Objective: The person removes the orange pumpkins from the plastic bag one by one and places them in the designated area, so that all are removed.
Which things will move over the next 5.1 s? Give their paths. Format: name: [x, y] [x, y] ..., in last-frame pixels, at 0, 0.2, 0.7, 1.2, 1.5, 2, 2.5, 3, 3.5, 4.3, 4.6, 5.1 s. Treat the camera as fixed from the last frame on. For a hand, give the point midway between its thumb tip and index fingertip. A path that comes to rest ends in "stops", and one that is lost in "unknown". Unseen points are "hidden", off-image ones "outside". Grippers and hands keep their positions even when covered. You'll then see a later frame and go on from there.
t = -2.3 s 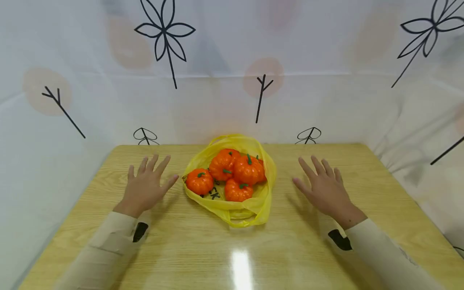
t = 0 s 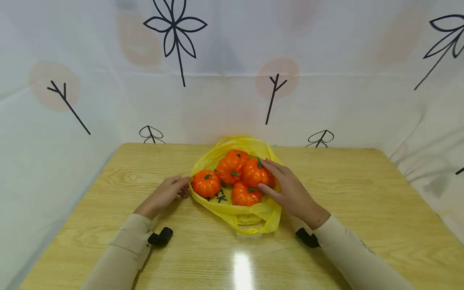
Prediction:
small orange pumpkin: [256, 173] [255, 173] [256, 174] [259, 171] [263, 167] [272, 161] [282, 156] [293, 156] [301, 160] [302, 164] stops
right hand: [266, 174] [266, 175] [265, 176] [268, 174] [272, 170] [280, 163] [291, 157] [301, 155] [308, 159] [310, 163] stops

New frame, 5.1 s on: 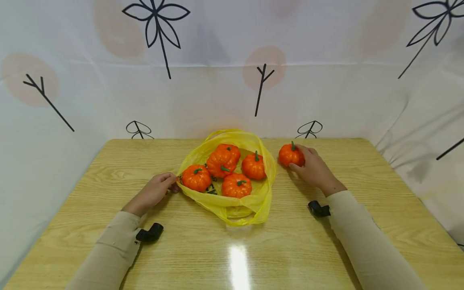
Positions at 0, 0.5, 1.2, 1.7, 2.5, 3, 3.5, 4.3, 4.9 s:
right hand: [299, 155] [300, 150] [289, 146] [276, 154] [256, 172] [245, 183] [243, 190] stops

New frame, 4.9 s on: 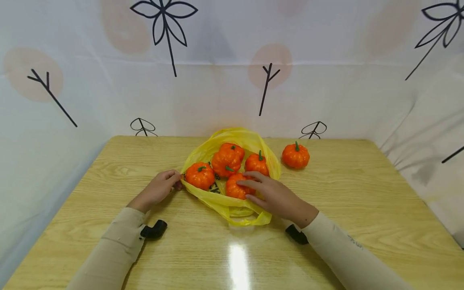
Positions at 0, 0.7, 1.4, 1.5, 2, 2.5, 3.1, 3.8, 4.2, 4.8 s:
small orange pumpkin: [240, 187] [240, 187] [241, 187] [241, 188] [241, 188] [241, 185] [245, 173] [257, 159] [268, 151] [284, 143]
right hand: [247, 191] [249, 193] [248, 192] [248, 192] [249, 194] [250, 191] [254, 181] [267, 166] [277, 158] [293, 148]

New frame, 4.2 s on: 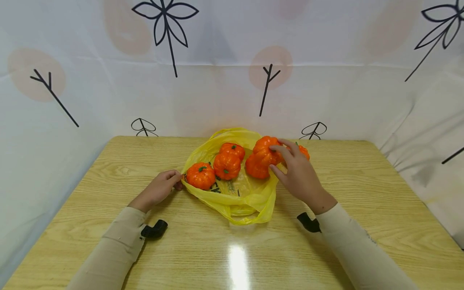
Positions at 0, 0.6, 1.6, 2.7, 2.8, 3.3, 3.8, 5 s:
small orange pumpkin: [268, 151] [284, 143] [303, 138] [321, 142] [321, 144] [321, 151] [320, 155] [322, 156]
right hand: [278, 158] [293, 148] [312, 141] [330, 142] [331, 144] [331, 151] [329, 155] [313, 139]

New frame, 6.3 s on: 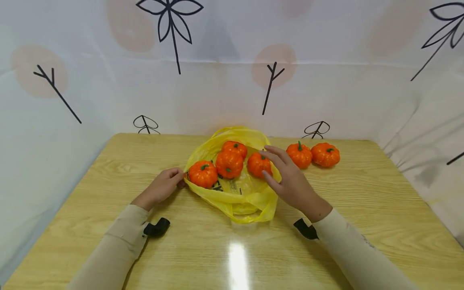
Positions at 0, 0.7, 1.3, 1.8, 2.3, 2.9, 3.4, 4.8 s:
small orange pumpkin: [260, 165] [260, 165] [260, 166] [258, 169] stops
right hand: [267, 164] [268, 167] [270, 171] [269, 175] [267, 181] [267, 181] [266, 181] [267, 173]

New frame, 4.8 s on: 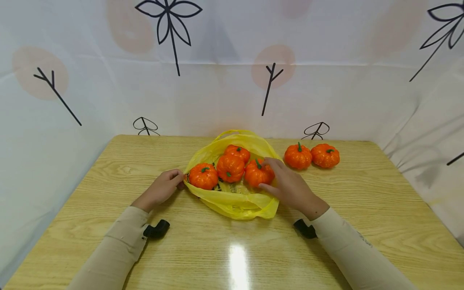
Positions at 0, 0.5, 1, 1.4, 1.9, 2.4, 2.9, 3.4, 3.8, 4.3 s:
small orange pumpkin: [259, 173] [262, 164] [281, 147] [300, 138] [321, 135] [338, 133] [353, 139] [355, 148] [352, 156] [352, 157]
right hand: [267, 174] [270, 164] [290, 147] [310, 137] [330, 133] [348, 131] [364, 136] [367, 147] [363, 153] [363, 155]

